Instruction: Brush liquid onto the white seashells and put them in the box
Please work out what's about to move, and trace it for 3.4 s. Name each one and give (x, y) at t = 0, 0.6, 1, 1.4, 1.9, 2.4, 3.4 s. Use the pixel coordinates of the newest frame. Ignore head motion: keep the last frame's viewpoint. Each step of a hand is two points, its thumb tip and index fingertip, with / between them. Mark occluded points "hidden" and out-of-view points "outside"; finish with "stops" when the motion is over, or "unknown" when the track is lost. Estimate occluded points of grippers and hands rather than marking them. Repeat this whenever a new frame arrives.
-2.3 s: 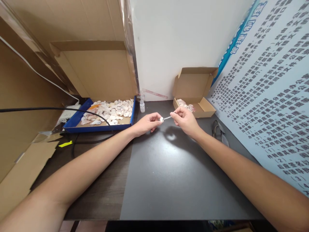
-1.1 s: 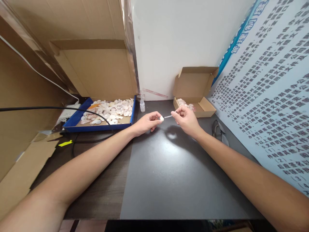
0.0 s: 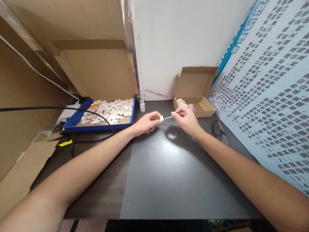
white seashell: (162, 119) (162, 120) (162, 118) (162, 118) (161, 118) (162, 120) (163, 126)
left hand: (165, 121)/(161, 121) (165, 121)/(161, 122) (165, 122)/(161, 121) (165, 121)/(161, 121) (164, 121)/(161, 121) (163, 122)/(160, 121) (159, 127)/(159, 122)
right hand: (171, 113)/(177, 116) (170, 112)/(176, 115) (170, 113)/(176, 116) (171, 112)/(177, 115) (169, 112)/(177, 115) (170, 112)/(175, 116) (168, 118)/(171, 120)

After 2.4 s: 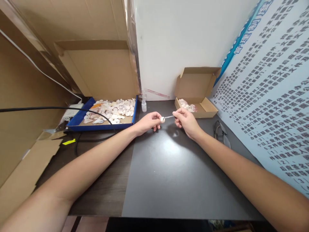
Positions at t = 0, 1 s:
right hand: (171, 112)/(176, 116) (168, 118)/(172, 120)

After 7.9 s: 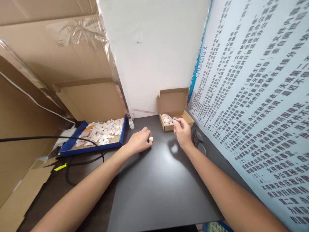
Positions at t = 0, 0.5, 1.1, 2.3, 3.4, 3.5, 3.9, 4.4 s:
small brush with black cap handle: (174, 121) (180, 116) (175, 126) (160, 130) (154, 130) (155, 131) stops
white seashell: hidden hidden hidden (121, 127) (142, 132) (143, 134) stops
left hand: (152, 139)/(150, 139) (168, 122)/(166, 119) (148, 127)/(147, 126) (120, 128)/(119, 129) (143, 134)/(144, 135) stops
right hand: (174, 121)/(175, 124) (182, 118)/(182, 121) (176, 123)/(175, 128) (162, 129)/(163, 134) (157, 129)/(156, 130) (156, 129)/(156, 130) (156, 132)/(155, 132) (156, 132)/(156, 132)

